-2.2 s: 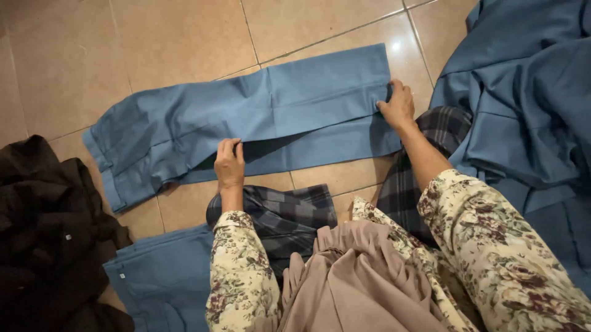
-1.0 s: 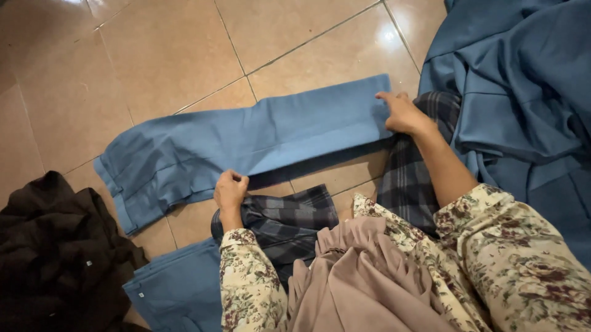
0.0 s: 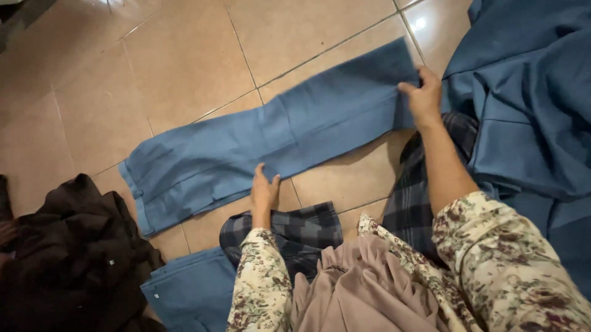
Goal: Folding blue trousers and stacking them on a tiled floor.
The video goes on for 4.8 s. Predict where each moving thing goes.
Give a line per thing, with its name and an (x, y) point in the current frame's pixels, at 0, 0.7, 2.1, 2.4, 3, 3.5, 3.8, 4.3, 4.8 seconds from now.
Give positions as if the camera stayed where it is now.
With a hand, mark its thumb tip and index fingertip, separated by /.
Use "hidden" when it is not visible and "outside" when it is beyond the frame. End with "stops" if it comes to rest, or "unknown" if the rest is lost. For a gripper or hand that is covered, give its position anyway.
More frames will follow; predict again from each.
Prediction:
blue trousers: (272, 140) (286, 137) (286, 134) (286, 134) (286, 134) (286, 134) (286, 130) (276, 135) (300, 130)
left hand: (277, 176)/(262, 164) (343, 125)/(332, 105) (333, 127)/(318, 110) (328, 140)/(319, 122) (304, 170)/(302, 166) (307, 170)/(304, 167) (311, 164)/(302, 149) (305, 158)/(293, 143) (341, 146)/(328, 125)
right hand: (396, 86)/(408, 69) (387, 91)/(391, 65) (349, 124)/(351, 102) (364, 111)/(372, 89) (365, 110)/(374, 86) (366, 109)/(375, 87) (404, 89)/(421, 69) (382, 87)/(384, 85) (423, 68)/(417, 60)

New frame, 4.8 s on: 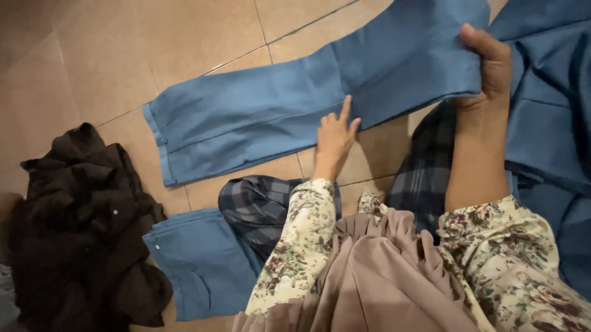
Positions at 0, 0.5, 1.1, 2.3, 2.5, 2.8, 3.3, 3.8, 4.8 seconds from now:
blue trousers: (319, 95) (351, 91) (345, 95) (289, 103) (283, 106) (286, 101) (286, 101) (281, 98) (271, 100)
left hand: (358, 120)/(347, 96) (357, 135)/(360, 129) (299, 151)/(297, 149) (288, 126)/(281, 121) (271, 118)/(261, 111) (303, 125)/(283, 102) (306, 127)/(287, 111) (311, 125)/(284, 110) (314, 123)/(283, 109)
right hand: (469, 35)/(463, 25) (505, 33)/(503, 37) (503, 25)/(515, 43) (330, 106)/(326, 86) (356, 87)/(356, 68) (337, 98)/(335, 76) (375, 75)/(390, 51) (384, 59)/(382, 40) (358, 42)/(366, 29)

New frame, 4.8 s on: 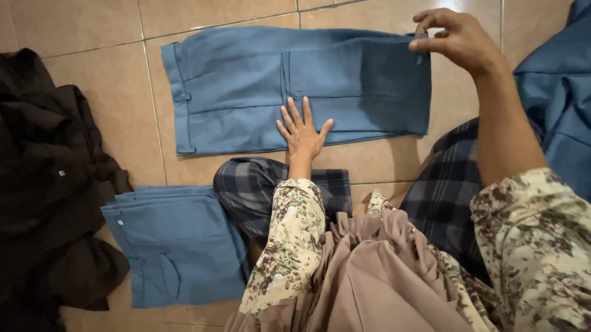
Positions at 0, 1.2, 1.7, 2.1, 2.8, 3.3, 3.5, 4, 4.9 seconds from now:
blue trousers: (300, 88) (308, 90) (362, 85) (407, 96) (347, 90) (347, 96) stops
left hand: (330, 121)/(301, 100) (317, 122)/(301, 104) (356, 121)/(345, 94) (428, 132)/(429, 102) (298, 111)/(286, 112) (296, 132)/(281, 121) (324, 128)/(290, 109) (332, 134)/(297, 112) (333, 132)/(298, 110)
right hand: (409, 50)/(419, 39) (418, 96)/(436, 73) (489, 61)/(503, 24) (499, 50)/outside (317, 112)/(317, 92) (444, 63)/(433, 54) (427, 49)/(419, 44) (398, 80)/(409, 74) (393, 52)/(396, 54)

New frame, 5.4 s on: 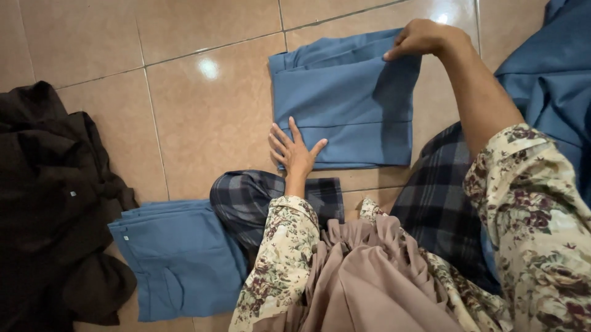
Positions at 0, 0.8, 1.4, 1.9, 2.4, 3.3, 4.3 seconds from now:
blue trousers: (344, 103) (344, 102) (342, 102) (342, 102) (341, 103) (326, 117) (339, 77)
left hand: (325, 140)/(289, 121) (326, 139)/(289, 120) (326, 138)/(288, 120) (327, 139)/(290, 120) (323, 138)/(287, 121) (281, 149)/(279, 144) (337, 119)/(336, 126)
right hand: (384, 62)/(395, 49) (406, 49)/(400, 37) (376, 43)/(370, 47) (409, 34)/(404, 15) (390, 83)/(402, 60) (374, 157)/(360, 122) (375, 122)/(392, 117)

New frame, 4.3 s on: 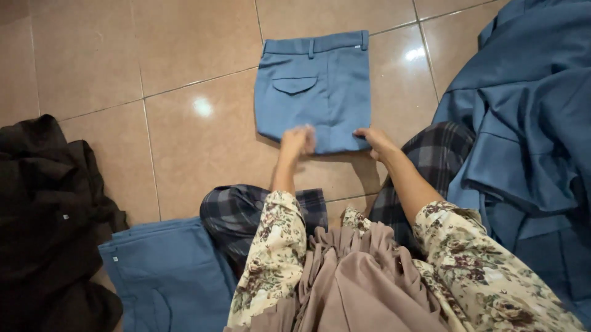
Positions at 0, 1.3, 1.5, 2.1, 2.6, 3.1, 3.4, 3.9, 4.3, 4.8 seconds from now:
blue trousers: (314, 92) (316, 94) (315, 94) (322, 105) (324, 103) (320, 103) (321, 102) (321, 102) (320, 106) (318, 110)
left hand: (313, 128)/(313, 135) (274, 145)/(270, 143) (269, 143)/(267, 140) (279, 149)/(278, 157) (274, 132)/(269, 128) (269, 132)/(266, 132) (294, 128)/(276, 117) (307, 133)/(297, 116) (288, 127)/(260, 126) (289, 128)/(279, 132)
right hand: (348, 131)/(364, 128) (370, 116)/(375, 111) (370, 113)/(377, 109) (377, 122)/(385, 121) (378, 101)/(382, 96) (374, 110)/(384, 108) (365, 110)/(377, 90) (349, 121)/(357, 100) (366, 114)/(376, 97) (356, 120)/(371, 110)

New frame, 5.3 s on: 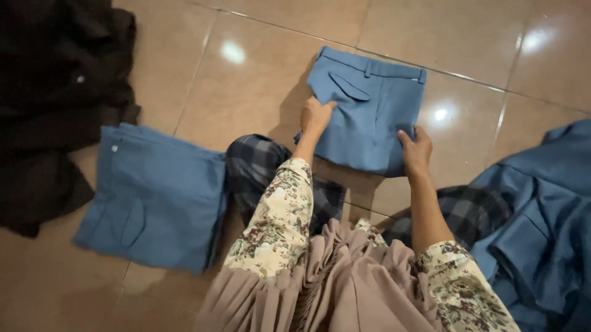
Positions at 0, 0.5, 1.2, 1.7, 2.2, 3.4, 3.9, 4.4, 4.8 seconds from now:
blue trousers: (365, 113) (234, 99) (155, 205) (159, 187) (159, 187) (159, 187) hidden hidden hidden
left hand: (332, 104)/(319, 104) (191, 107)/(184, 115) (159, 241)/(152, 255) (137, 237)/(105, 257) (189, 146)/(159, 140) (460, 174)/(468, 156) (561, 270)/(579, 261) (581, 273)/(588, 258) outside
right hand: (398, 131)/(408, 125) (275, 93)/(280, 81) (194, 172)/(183, 151) (194, 167)/(178, 148) (216, 130)/(212, 109) (484, 184)/(508, 173) outside outside (574, 211)/(589, 204)

